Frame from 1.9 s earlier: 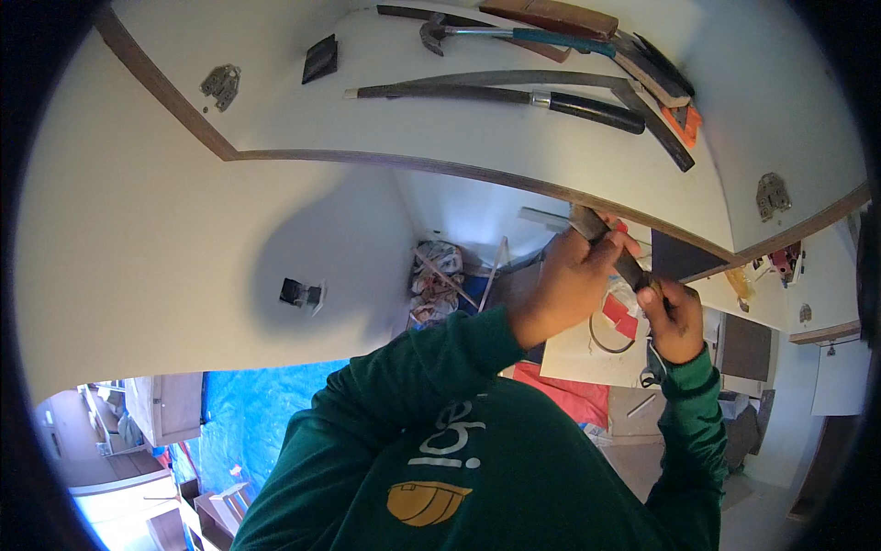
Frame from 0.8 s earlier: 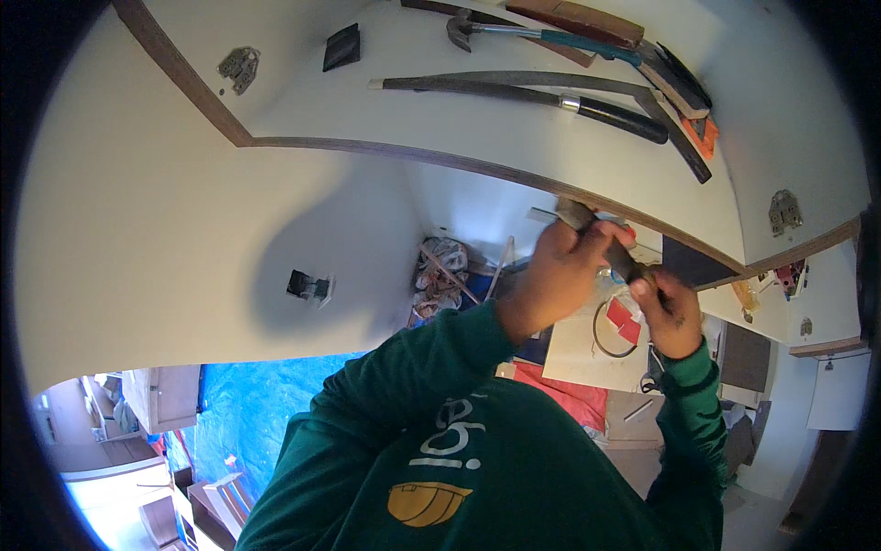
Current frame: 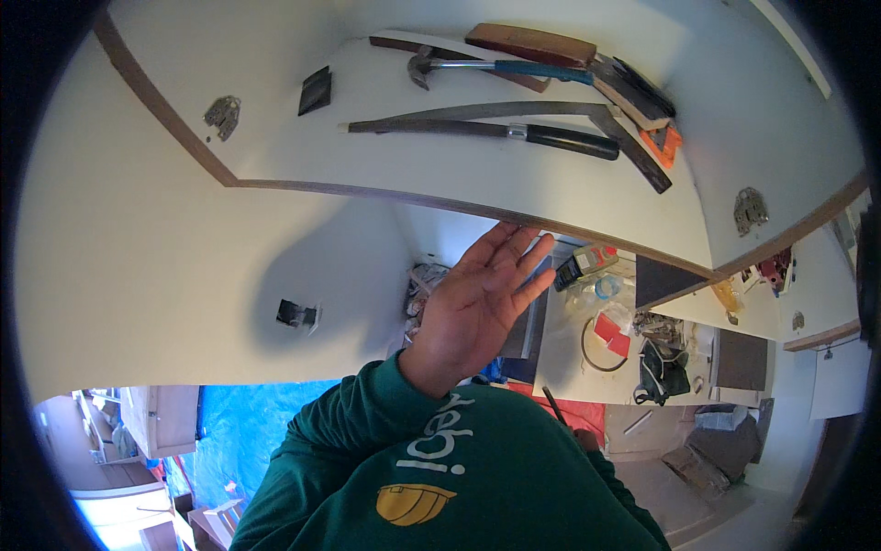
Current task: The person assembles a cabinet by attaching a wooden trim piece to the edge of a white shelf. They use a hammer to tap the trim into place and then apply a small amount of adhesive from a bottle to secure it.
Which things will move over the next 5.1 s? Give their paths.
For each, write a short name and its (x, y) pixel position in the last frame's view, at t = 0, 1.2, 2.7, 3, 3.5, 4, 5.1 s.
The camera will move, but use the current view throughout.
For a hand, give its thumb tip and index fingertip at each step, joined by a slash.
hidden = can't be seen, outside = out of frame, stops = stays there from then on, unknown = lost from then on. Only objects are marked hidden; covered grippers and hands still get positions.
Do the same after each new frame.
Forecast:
chisel with wooden handle: (557, 410) (585, 396) (626, 283) (632, 291) (647, 305) (622, 312) (668, 323)
left hand: (502, 260)/(522, 221) (517, 263)/(530, 221) (631, 268)/(631, 225) (620, 261)/(624, 239) (564, 251)/(582, 250) (587, 294)/(597, 272) (594, 263)/(597, 260)
right hand: (562, 426)/(571, 442) (592, 419)/(593, 426) (633, 316)/(634, 301) (628, 316)/(640, 298) (629, 325)/(653, 302) (621, 328)/(644, 306) (652, 334)/(659, 321)

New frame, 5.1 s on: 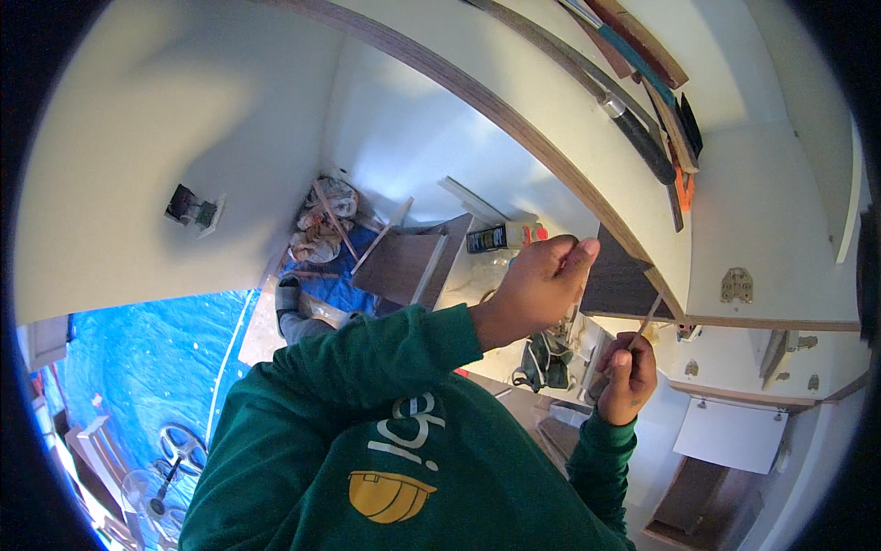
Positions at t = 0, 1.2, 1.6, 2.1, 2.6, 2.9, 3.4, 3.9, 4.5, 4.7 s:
chisel with wooden handle: (633, 344) (614, 293) (611, 283) (611, 284) (612, 280) (611, 279) (610, 278) stops
left hand: (595, 264)/(594, 262) (637, 278)/(636, 239) (631, 269)/(627, 244) (627, 269)/(630, 243) (625, 262)/(629, 233) (621, 261)/(627, 238) (624, 264)/(631, 238) (624, 258)/(630, 238) stops
right hand: (621, 351)/(619, 337) (600, 322)/(617, 287) (600, 312)/(619, 275) (601, 311)/(620, 274) (600, 307)/(617, 270) (599, 306)/(617, 269) (598, 304)/(617, 269) (602, 302)/(620, 265) stops

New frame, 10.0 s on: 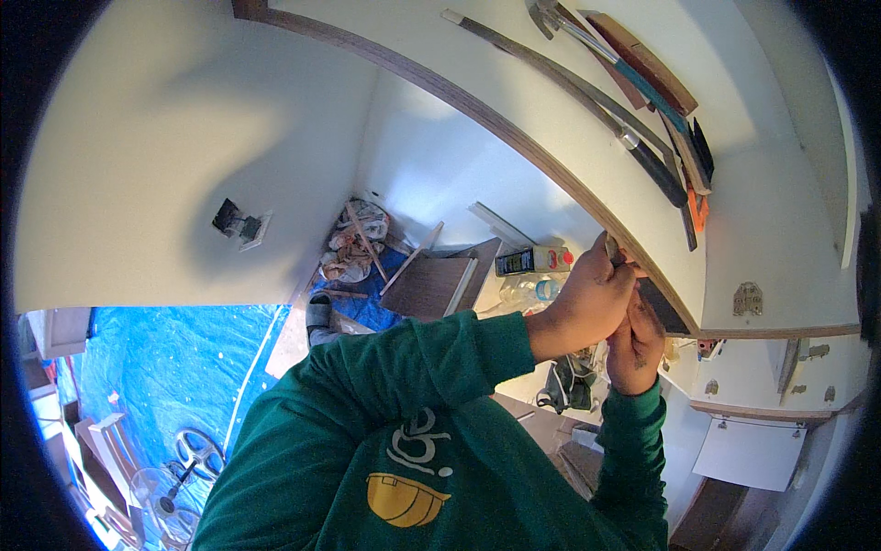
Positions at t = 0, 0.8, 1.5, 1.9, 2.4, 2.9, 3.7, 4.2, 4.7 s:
chisel with wooden handle: (622, 284) (618, 275) (613, 269) (617, 275) (616, 276) (613, 275) (609, 267) (606, 261) (596, 251)
left hand: (632, 268)/(644, 250) (630, 258)/(641, 249) (630, 255)/(637, 247) (632, 258)/(640, 251) (628, 257)/(640, 247) (623, 256)/(634, 246) (624, 253)/(635, 249) (623, 249)/(635, 241) (612, 243)/(625, 227)
right hand: (617, 313)/(622, 282) (612, 302)/(620, 272) (610, 298)/(617, 264) (612, 303)/(619, 269) (609, 302)/(617, 270) (608, 299)/(617, 265) (605, 291)/(616, 257) (599, 288)/(613, 252) (591, 279)/(603, 242)

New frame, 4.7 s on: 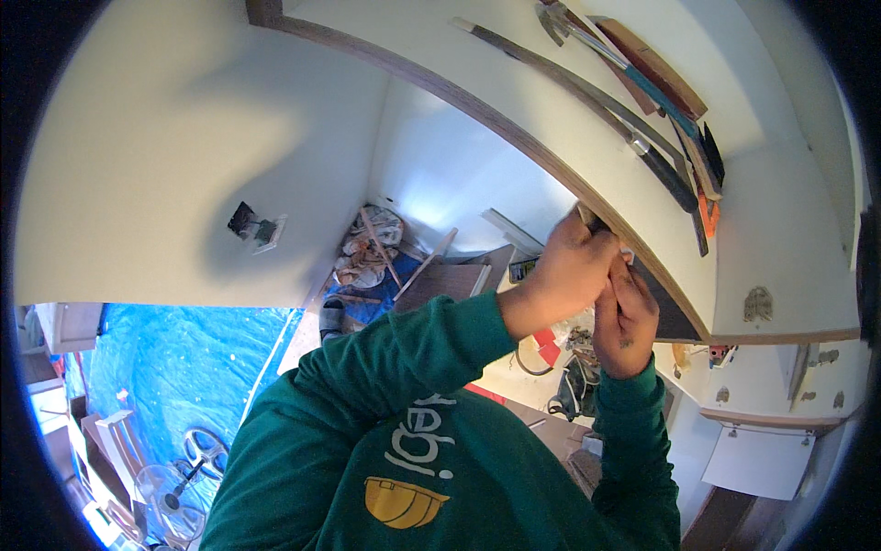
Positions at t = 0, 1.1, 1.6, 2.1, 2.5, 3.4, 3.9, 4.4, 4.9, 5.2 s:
chisel with wooden handle: (607, 253) (613, 271) (607, 260) (602, 254) (598, 249) (510, 400) (513, 396) (515, 390) (519, 383) (556, 386)
left hand: (623, 246)/(635, 229) (619, 257)/(632, 241) (617, 251)/(628, 239) (614, 246)/(628, 240) (608, 235)/(621, 227) (575, 268)/(581, 202) (616, 255)/(623, 241) (674, 330)/(675, 311) (538, 315)/(533, 315) (571, 354)/(573, 326)
right hand: (602, 282)/(613, 244) (604, 299)/(616, 260) (601, 289)/(612, 251) (597, 284)/(610, 244) (593, 275)/(604, 235) (509, 405)/(509, 400) (488, 416)/(486, 419) (481, 416)/(485, 421) (514, 387)/(502, 390) (556, 380)/(536, 386)

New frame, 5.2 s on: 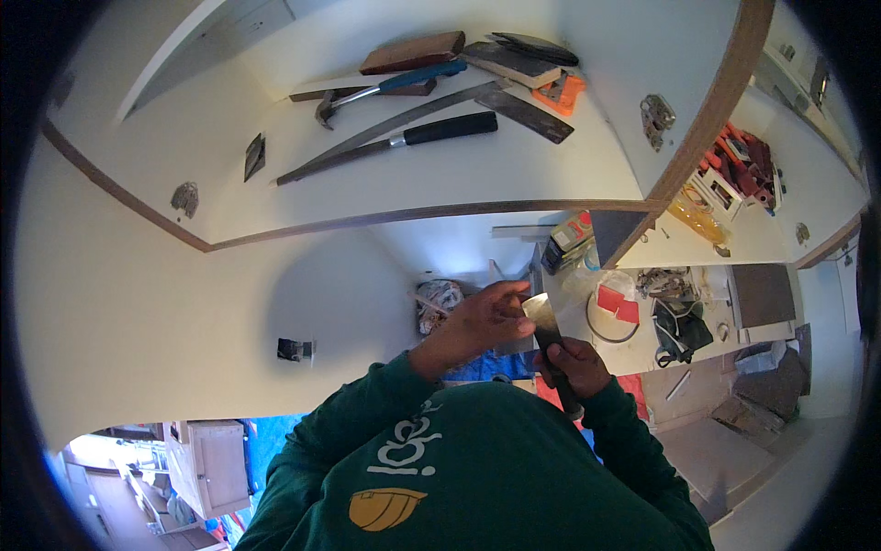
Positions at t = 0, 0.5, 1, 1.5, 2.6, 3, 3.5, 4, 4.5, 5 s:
chisel with wooden handle: (552, 351) (564, 347) hidden hidden (341, 91) (301, 103) (308, 103) (275, 123) stops
left hand: (524, 318)/(525, 292) (484, 317)/(481, 312) (425, 383)/(441, 373) (216, 198)/(222, 187) (240, 174)/(235, 157) (236, 172)/(230, 155) (242, 174)/(231, 157) (248, 178)/(239, 161) (268, 167)/(258, 152) (255, 175)/(248, 159)
right hand: (550, 346)/(539, 361) (563, 356)/(560, 371) (560, 368)/(570, 369) (544, 382)/(557, 377) (339, 115)/(351, 86) (299, 127)/(315, 110) (299, 123)/(315, 105) (119, 294)/(123, 279) unknown

